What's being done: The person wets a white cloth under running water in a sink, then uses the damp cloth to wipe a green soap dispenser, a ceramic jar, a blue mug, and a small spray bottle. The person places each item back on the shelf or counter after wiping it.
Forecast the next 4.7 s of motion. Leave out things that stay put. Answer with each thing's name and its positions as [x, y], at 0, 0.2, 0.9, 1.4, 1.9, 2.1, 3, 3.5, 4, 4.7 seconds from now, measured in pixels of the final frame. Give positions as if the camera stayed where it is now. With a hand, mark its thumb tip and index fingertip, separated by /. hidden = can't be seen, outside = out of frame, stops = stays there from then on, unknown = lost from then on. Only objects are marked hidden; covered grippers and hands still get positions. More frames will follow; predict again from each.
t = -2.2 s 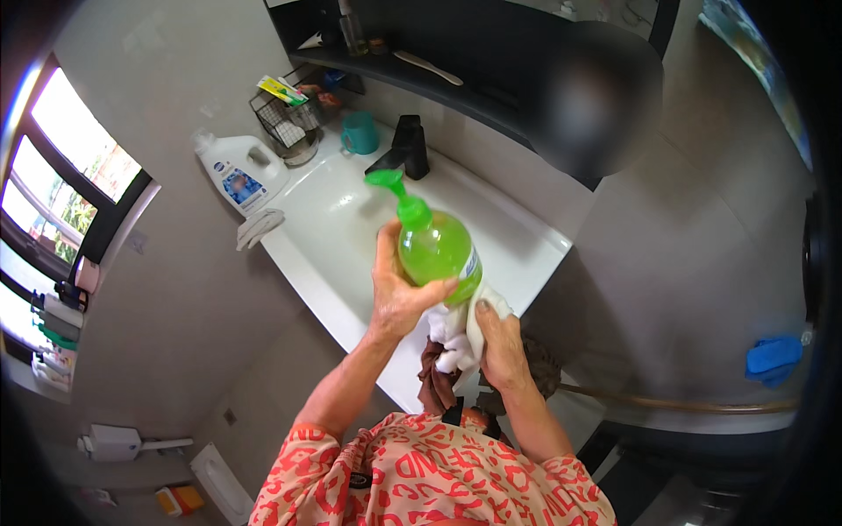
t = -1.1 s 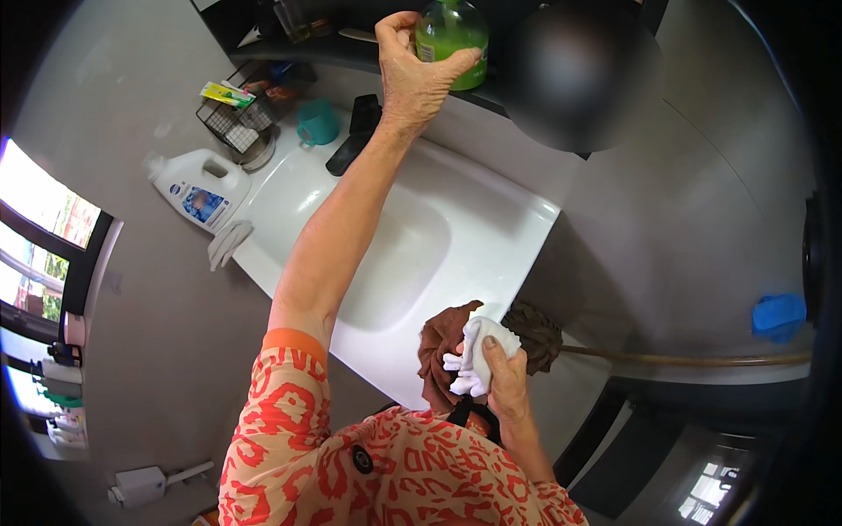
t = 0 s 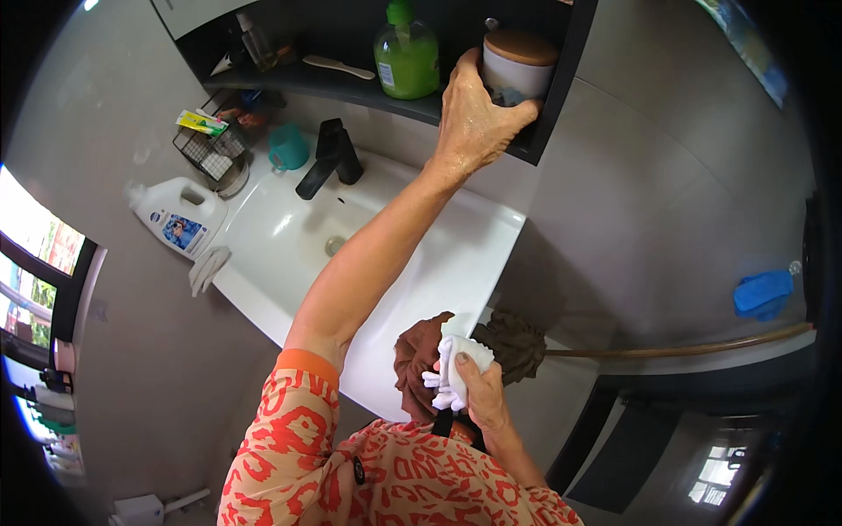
white wiping cloth: [455, 368] [457, 368] [420, 358] [436, 293] [417, 350] [413, 341] [394, 323] [412, 324] [456, 338] [436, 334]
white ceramic jar with wooden lid: [517, 71] [511, 69] [396, 304] [430, 343] [441, 323] [438, 336] [424, 321] [392, 328] [410, 345] [401, 337]
left hand: [536, 109]/[484, 58] [536, 102]/[488, 60] [425, 320]/[410, 286] [454, 366]/[424, 308] [465, 374]/[430, 315] [466, 373]/[434, 323] [446, 354]/[415, 312] [434, 348]/[382, 293] [426, 372]/[383, 305] [397, 356]/[388, 303]
right hand: [461, 356]/[445, 348] [463, 357]/[449, 350] [406, 377]/[428, 311] [448, 288]/[415, 286] [443, 377]/[426, 347] [421, 350]/[414, 324] [428, 361]/[404, 344] [444, 339]/[424, 292] [438, 304]/[427, 290] [433, 311]/[416, 291]

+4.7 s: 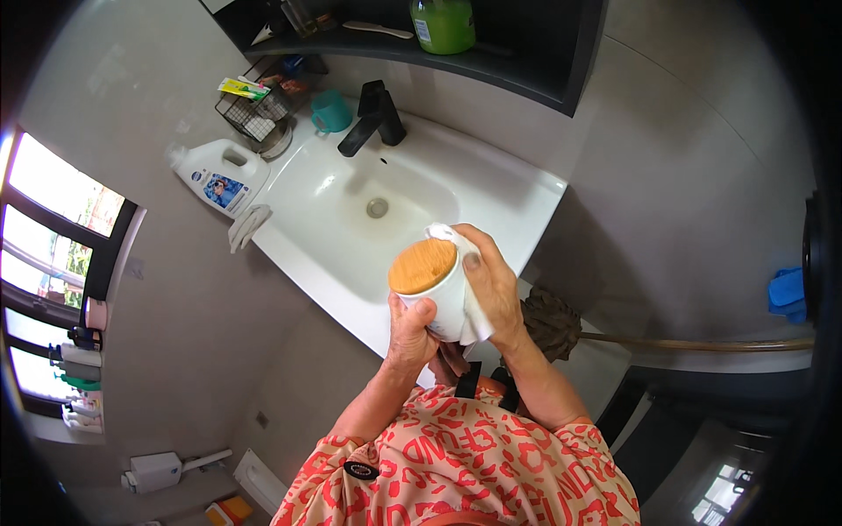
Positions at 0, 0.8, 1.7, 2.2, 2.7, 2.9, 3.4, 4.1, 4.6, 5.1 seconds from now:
white wiping cloth: [468, 283] [459, 235] [451, 296] [451, 292] [440, 270] [419, 270] [448, 267] [456, 282] [449, 311] [464, 283]
white ceramic jar with wooden lid: [433, 285] [441, 277] [412, 273] [406, 260] [413, 266] [414, 263] [421, 287] [426, 300] [410, 275] [442, 277]
left hand: [426, 300]/[423, 253] [422, 277]/[422, 240] [396, 290]/[397, 247] [376, 274]/[394, 241] [374, 267]/[410, 242] [393, 277]/[419, 250] [437, 302]/[409, 238] [428, 329]/[414, 226] [402, 288]/[392, 232] [472, 304]/[400, 228]
right hand: [466, 258]/[451, 239] [465, 251]/[459, 224] [461, 259]/[439, 245] [463, 277]/[457, 245] [429, 296]/[435, 251] [423, 298]/[420, 254] [449, 239]/[423, 234] [462, 253]/[437, 252] [461, 273]/[436, 273] [468, 298]/[462, 265]

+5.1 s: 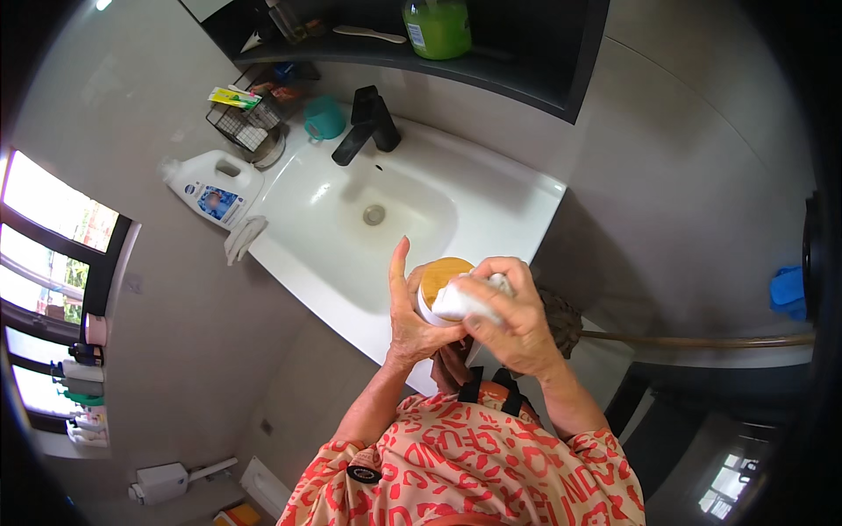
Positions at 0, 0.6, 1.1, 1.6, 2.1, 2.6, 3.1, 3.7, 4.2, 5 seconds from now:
white wiping cloth: [467, 299] [458, 304] [458, 305] [444, 311] [462, 281] [469, 313] [453, 306] [467, 326] [451, 329] [488, 270]
white ceramic jar with wooden lid: [445, 291] [456, 310] [472, 329] [451, 308] [464, 316] [437, 285] [414, 288] [420, 307] [415, 290] [452, 273]
left hand: [476, 316]/[400, 241] [484, 329]/[419, 252] [495, 347]/[423, 261] [480, 327]/[405, 253] [493, 341]/[408, 250] [440, 296]/[410, 241] [433, 299]/[396, 253] [424, 333]/[393, 246] [426, 301]/[391, 247] [490, 302]/[419, 240]
right hand: [472, 313]/[465, 280] [459, 338]/[453, 326] [465, 299]/[459, 295] [448, 344]/[444, 331] [475, 259]/[462, 271] [482, 281]/[461, 268] [451, 315]/[463, 283] [447, 263]/[426, 270] [472, 277]/[440, 271] [494, 265]/[459, 255]

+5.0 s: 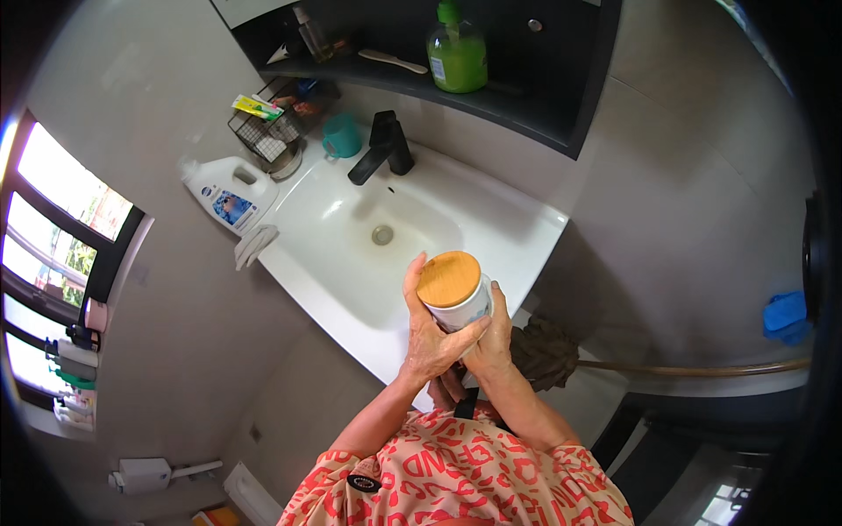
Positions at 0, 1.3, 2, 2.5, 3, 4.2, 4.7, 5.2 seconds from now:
white wiping cloth: [488, 292] [492, 342] [497, 345] [549, 330] [507, 250] [503, 239] [469, 210] [485, 204]
white ceramic jar with wooden lid: [455, 292] [531, 74] [549, 67] [543, 74] [543, 74] [543, 74] hidden hidden
left hand: [488, 321]/[425, 259] [565, 106]/[504, 49] [557, 107]/[491, 47] [381, 266]/[358, 255] [475, 356]/[457, 322] [356, 336]/[348, 320] [328, 211]/[313, 194] [343, 143]/[341, 151]
right hand: [495, 288]/[462, 277] [510, 323]/[492, 317] [516, 322]/[495, 316] [564, 297]/[556, 286] [506, 259]/[505, 238] [502, 259]/[506, 228] [473, 227]/[473, 201] [479, 216]/[490, 196]

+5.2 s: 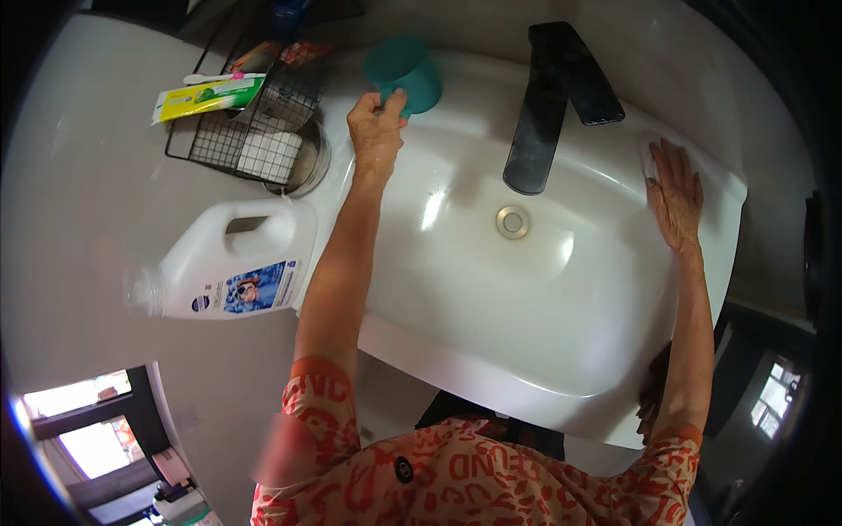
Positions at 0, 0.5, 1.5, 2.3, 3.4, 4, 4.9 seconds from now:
white wiping cloth: [653, 160] [658, 174] [507, 324] [473, 385] [504, 388] [563, 360] [490, 428]
teal plastic mug: [403, 75] [405, 173] [486, 352] [494, 358] [478, 356] [518, 405] [462, 403]
left hand: [406, 92]/[399, 105] [366, 186]/[399, 193] [468, 350]/[478, 350] [473, 368]/[474, 356] [462, 370]/[467, 360] [482, 435]/[431, 341] [414, 386]/[472, 359]
right hand: [650, 180]/[655, 147] [664, 190]/[668, 166] [528, 346]/[517, 317] [487, 404]/[480, 394] [464, 440]/[502, 393] [563, 381]/[556, 351] [475, 455]/[468, 453]

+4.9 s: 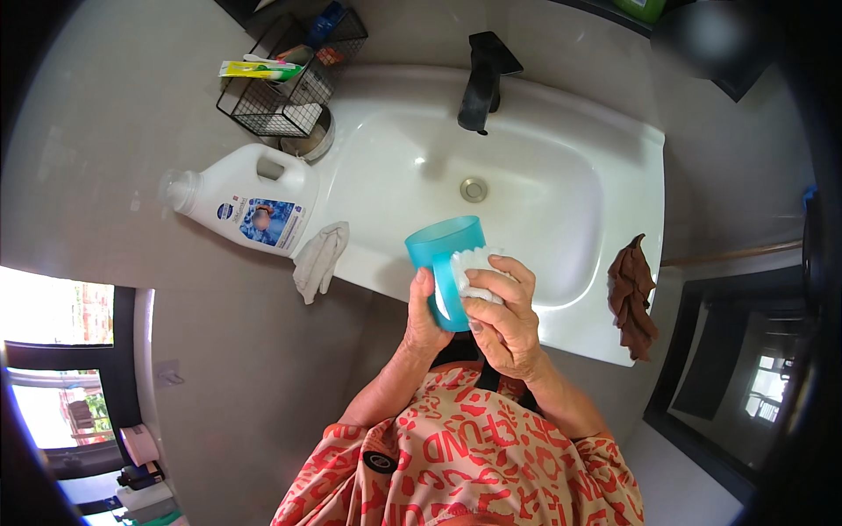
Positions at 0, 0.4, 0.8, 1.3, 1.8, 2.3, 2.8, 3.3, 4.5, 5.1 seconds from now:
white wiping cloth: [475, 274] [470, 243] [501, 317] [487, 265] [483, 239] [449, 263] [447, 281] [488, 265] [484, 281] [484, 280]
teal plastic mug: [449, 270] [444, 263] [447, 257] [456, 258] [453, 273] [467, 261] [448, 251] [441, 264] [479, 264] [487, 258]
left hand: [406, 267]/[452, 249] [419, 255]/[457, 240] [416, 250]/[451, 237] [472, 267]/[446, 231] [436, 262]/[435, 236] [424, 255]/[448, 233] [404, 242]/[447, 243] [426, 259]/[429, 238] [489, 313]/[464, 228] [500, 305]/[458, 225]
right hand: [468, 318]/[461, 302] [466, 276]/[457, 256] [516, 316]/[507, 317] [486, 261]/[491, 247] [484, 257]/[487, 235] [456, 282]/[453, 264] [455, 310]/[451, 285] [484, 284]/[488, 248] [486, 308]/[477, 285] [485, 295]/[474, 280]

